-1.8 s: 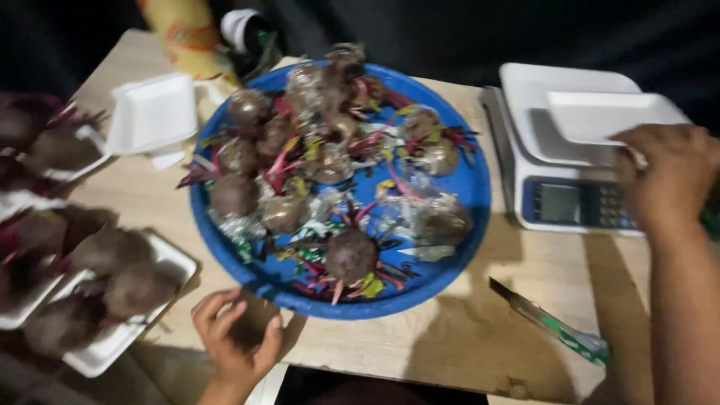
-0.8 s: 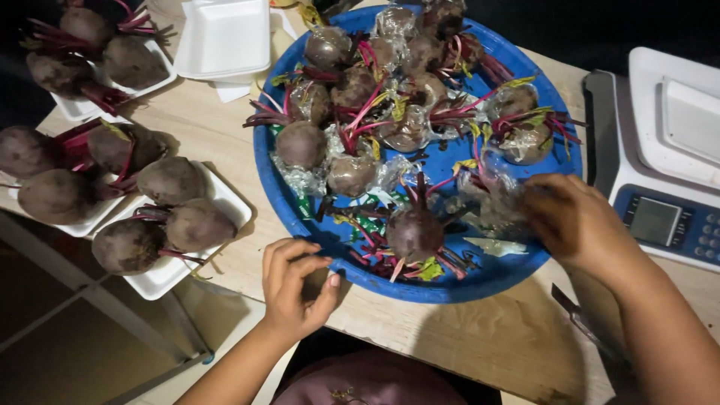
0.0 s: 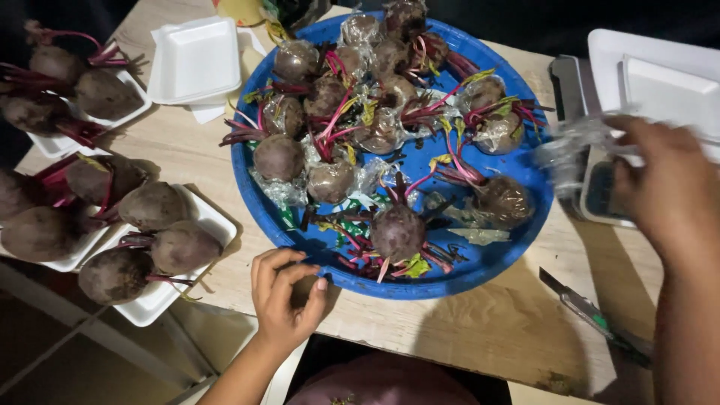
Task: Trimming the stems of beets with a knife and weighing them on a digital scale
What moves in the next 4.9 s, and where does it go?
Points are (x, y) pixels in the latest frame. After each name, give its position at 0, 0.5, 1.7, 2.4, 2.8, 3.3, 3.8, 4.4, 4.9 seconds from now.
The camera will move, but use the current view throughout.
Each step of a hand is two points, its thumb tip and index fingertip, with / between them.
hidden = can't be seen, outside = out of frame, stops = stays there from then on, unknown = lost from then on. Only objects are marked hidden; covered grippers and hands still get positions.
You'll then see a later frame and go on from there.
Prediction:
beet with long leafy stem: (503, 201) (494, 199) (567, 200) (591, 200) (513, 154) (546, 159) (507, 172) (491, 171) (445, 133)
crumpled clear plastic wrap: (576, 150) (529, 125) stops
crumpled clear plastic wrap: (506, 205) (494, 204) (571, 207) (594, 207) (513, 158) (509, 169) (510, 179) (511, 192) (476, 187)
left hand: (320, 279)/(315, 271) (320, 278)/(316, 270) (348, 284)/(328, 252) (411, 226)/(396, 197) (504, 174)/(482, 144) (473, 169)/(463, 136) (501, 187)/(484, 139) (509, 209)/(482, 143) (468, 165)/(428, 100)
right hand: (624, 166)/(614, 130) (488, 225)/(490, 172) (602, 197)/(572, 177) (613, 224)/(583, 170) (496, 192)/(534, 122) (556, 174)/(541, 144) (511, 186)/(519, 143) (520, 179)/(518, 174) (498, 196)/(495, 160)

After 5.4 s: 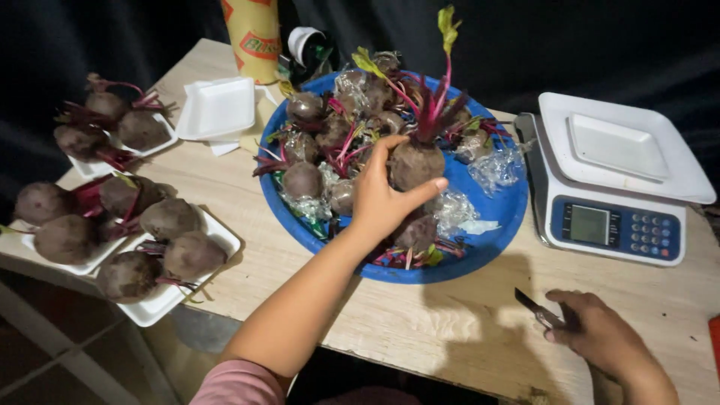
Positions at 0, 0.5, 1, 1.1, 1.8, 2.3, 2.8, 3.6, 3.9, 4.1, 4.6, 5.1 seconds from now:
beet with long leafy stem: (416, 165) (430, 184) (423, 179) (424, 181) (421, 177) (403, 173) (391, 169) (403, 173) (407, 176) (431, 183) (623, 141) (610, 125)
green utility knife: (557, 323) (597, 218) (558, 152) (558, 152) (537, 169) (576, 151) (568, 157) (506, 167) (567, 185) (636, 203) outside outside
left hand: (440, 184)/(408, 144) (438, 182)/(436, 167) (434, 179)/(430, 167) (436, 180)/(431, 168) (431, 177)/(428, 165) (375, 150)/(436, 168) (369, 144)/(419, 171) (379, 147)/(440, 181) (384, 152)/(439, 181) (430, 189)/(430, 160) (604, 157)/(641, 119) (599, 139)/(623, 110)
right hand: (546, 332)/(546, 296) (586, 228)/(593, 197) (556, 158)/(546, 139) (554, 158)/(545, 139) (527, 173)/(517, 152) (573, 154)/(574, 132) (559, 160)/(558, 135) (507, 164)/(495, 147) (565, 169)/(563, 149) (635, 215)/(641, 196) outside outside

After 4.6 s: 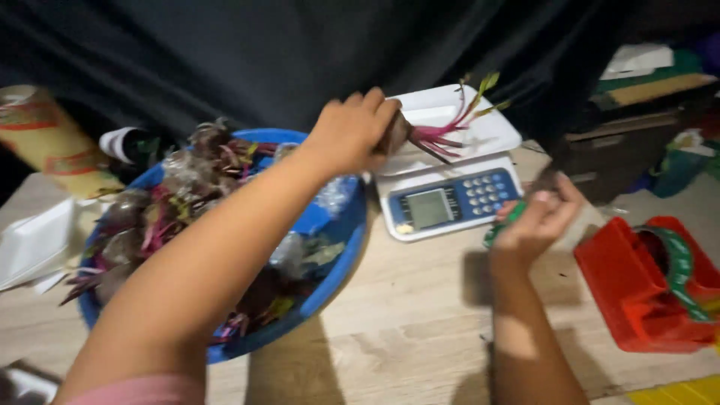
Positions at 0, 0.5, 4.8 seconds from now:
beet with long leafy stem: (390, 130) (413, 113) (405, 110)
green utility knife: (523, 206) (524, 176) hidden
left hand: (385, 150)/(391, 107) (410, 128)/(419, 96) (136, 279)/(119, 263)
right hand: (545, 194)/(556, 181) (531, 183)/(534, 169) unknown

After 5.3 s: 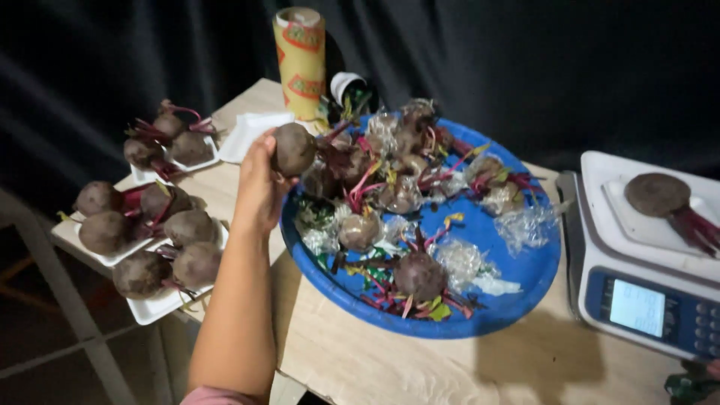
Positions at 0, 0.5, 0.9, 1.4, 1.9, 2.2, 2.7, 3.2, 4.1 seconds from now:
round beet with red stems: (292, 150) (296, 144) (515, 151) (637, 201) (645, 215) stops
green utility knife: hidden (698, 354) outside outside outside outside outside outside outside
left hand: (272, 135)/(279, 130) (295, 142)/(302, 140) (551, 154)/(555, 156) (688, 220)/(651, 187) (687, 233)/(672, 180) (674, 206)/(661, 166) (666, 195)/(660, 164) (667, 211)/(652, 182) (695, 207)/(662, 185)

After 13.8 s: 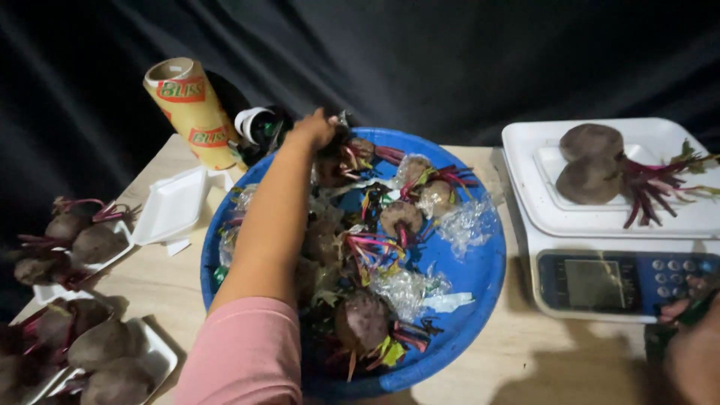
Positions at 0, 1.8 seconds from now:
green utility knife: (686, 316) (668, 283)
dark plastic-wrapped beet: (332, 129) (347, 202)
left hand: (336, 116)/(321, 111) (345, 184)/(350, 184)
right hand: (698, 305)/(691, 285) (669, 259)/(673, 251)

